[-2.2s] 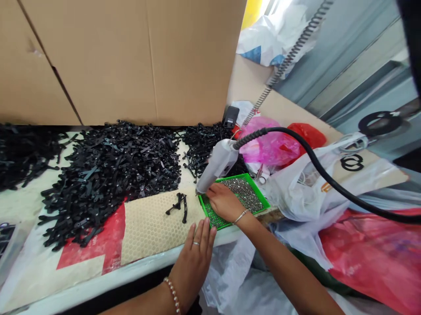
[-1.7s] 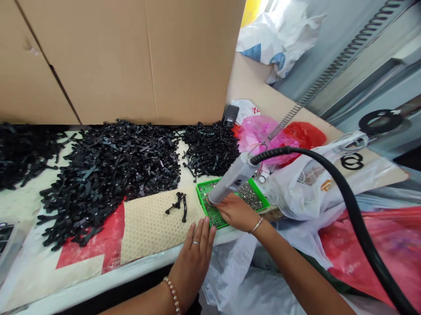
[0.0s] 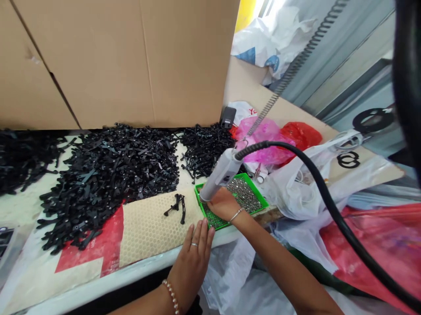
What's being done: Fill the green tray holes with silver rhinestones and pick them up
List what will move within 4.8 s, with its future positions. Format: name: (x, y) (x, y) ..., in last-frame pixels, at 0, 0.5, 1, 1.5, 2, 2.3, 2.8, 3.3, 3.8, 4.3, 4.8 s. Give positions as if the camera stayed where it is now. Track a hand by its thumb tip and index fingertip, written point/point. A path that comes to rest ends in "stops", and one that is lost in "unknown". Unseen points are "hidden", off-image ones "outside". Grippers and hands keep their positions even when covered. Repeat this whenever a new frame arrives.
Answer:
small white scraper card: hidden hidden hidden hidden hidden hidden hidden (341, 190) (224, 203) (237, 178) (235, 180)
pile of silver rhinestones: (241, 193) (244, 195) (236, 194) (235, 191) (233, 196) (243, 201) (243, 201) (243, 201) (228, 193) (229, 200) (224, 199)
right hand: (206, 197)/(203, 195) (215, 225)/(206, 215) (220, 223)/(214, 205) (223, 212)/(219, 196) (222, 205)/(219, 190) (268, 196)/(261, 190) (297, 190)/(303, 179) (341, 187)/(333, 181) (225, 204)/(221, 196) (238, 181)/(235, 179) (233, 184)/(231, 183)

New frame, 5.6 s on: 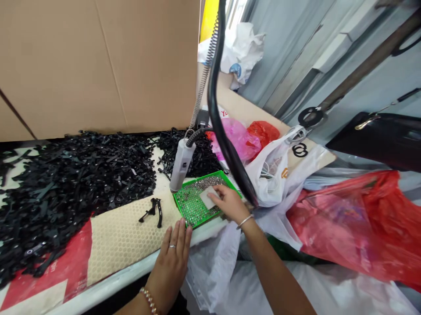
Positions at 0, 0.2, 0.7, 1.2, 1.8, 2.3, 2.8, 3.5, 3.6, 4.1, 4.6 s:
small white scraper card: (209, 197) (196, 204) (193, 195) (203, 182) (193, 204) (197, 208) (188, 204) (206, 183) (194, 188) (202, 186) (209, 186)
pile of silver rhinestones: (210, 187) (219, 190) (222, 190) (212, 200) (211, 187) (213, 187) (215, 189) (214, 202) (221, 190) (213, 203) (216, 203)
left hand: (188, 256)/(191, 229) (188, 255)/(191, 229) (188, 254)/(191, 229) (187, 254)/(191, 229) (191, 264)/(190, 230) (189, 261)/(190, 230) (188, 256)/(189, 230) (189, 254)/(190, 230) (189, 253)/(190, 230) (189, 253)/(190, 230) (191, 258)/(191, 231)
right hand: (208, 196)/(208, 195) (199, 199)/(201, 199) (195, 189)/(194, 189) (201, 181)/(203, 181) (192, 202)/(193, 202) (197, 206)/(201, 206) (192, 198)/(194, 196) (202, 183)/(203, 183) (194, 185)/(195, 185) (199, 184)/(199, 184) (205, 184)/(206, 185)

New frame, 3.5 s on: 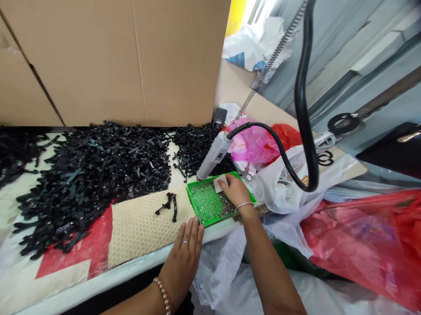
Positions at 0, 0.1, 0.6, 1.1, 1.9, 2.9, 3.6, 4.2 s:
small white scraper card: (220, 183) (208, 186) (216, 185) (223, 186) (206, 211) (201, 204) (231, 199) (227, 188)
pile of silver rhinestones: (226, 202) (235, 191) (226, 203) (229, 203) (230, 190) (230, 190) (227, 187) (231, 198)
left hand: (200, 250)/(202, 227) (200, 250)/(202, 227) (200, 249)/(202, 227) (202, 255)/(203, 228) (204, 266)/(202, 226) (200, 257)/(202, 225) stops
right hand: (216, 182)/(217, 182) (209, 183)/(208, 184) (213, 182)/(213, 183) (219, 184)/(219, 184) (206, 212)/(212, 214) (203, 198)/(207, 200) (228, 199)/(233, 201) (225, 185)/(228, 186)

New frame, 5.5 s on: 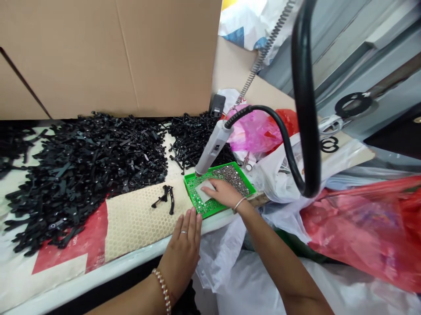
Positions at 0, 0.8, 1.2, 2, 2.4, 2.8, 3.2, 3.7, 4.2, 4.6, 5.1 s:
small white scraper card: (205, 191) (206, 193) (202, 196) (202, 192) (210, 200) (227, 188) (200, 196) (197, 190) (195, 187) (215, 178) (227, 183)
pile of silver rhinestones: (230, 179) (229, 180) (228, 180) (230, 181) (229, 181) (225, 179) (230, 181) (230, 182) (230, 181) (228, 187) (224, 176)
right hand: (203, 188)/(206, 190) (208, 188)/(211, 190) (201, 193)/(206, 197) (202, 186)/(204, 188) (209, 198)/(217, 205) (227, 186)/(231, 190) (199, 193)/(202, 196) (197, 185)/(199, 187) (196, 180)/(198, 185) (213, 176)/(214, 179) (225, 180)/(228, 186)

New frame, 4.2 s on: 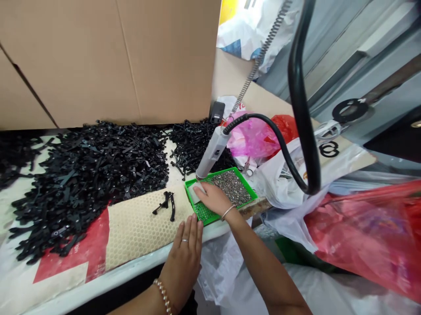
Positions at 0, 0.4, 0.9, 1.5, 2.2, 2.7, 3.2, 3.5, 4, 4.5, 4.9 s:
small white scraper card: (196, 192) (217, 184) (228, 189) (220, 185) (200, 198) (202, 201) (203, 206) (222, 189) (194, 189) (200, 191) (230, 183)
pile of silver rhinestones: (232, 186) (229, 193) (225, 181) (228, 190) (230, 187) (230, 187) (217, 183) (228, 183) (233, 187) (233, 188) (231, 196)
right hand: (198, 186)/(199, 191) (214, 181)/(215, 185) (227, 186)/(229, 192) (216, 184)/(219, 190) (200, 194)/(204, 201) (202, 195)/(205, 202) (203, 200)/(207, 206) (220, 187)/(223, 192) (195, 184)/(198, 188) (203, 183)/(203, 186) (228, 181)/(229, 185)

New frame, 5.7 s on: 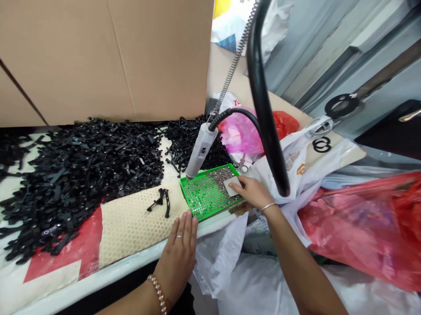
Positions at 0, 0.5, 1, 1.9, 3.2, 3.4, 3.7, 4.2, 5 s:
small white scraper card: (232, 186) (224, 190) (222, 191) (224, 185) (226, 176) (212, 179) (225, 176) (200, 183) (229, 184)
pile of silver rhinestones: (224, 180) (222, 178) (223, 177) (224, 178) (232, 189) (227, 189) (231, 189) (231, 183) (225, 178)
right hand: (229, 185)/(234, 189) (219, 189)/(222, 192) (216, 191)/(221, 194) (222, 185)/(223, 181) (223, 174)/(226, 170) (211, 176)/(214, 170) (223, 173)/(226, 169) (198, 179)/(201, 174) (226, 182)/(226, 174)

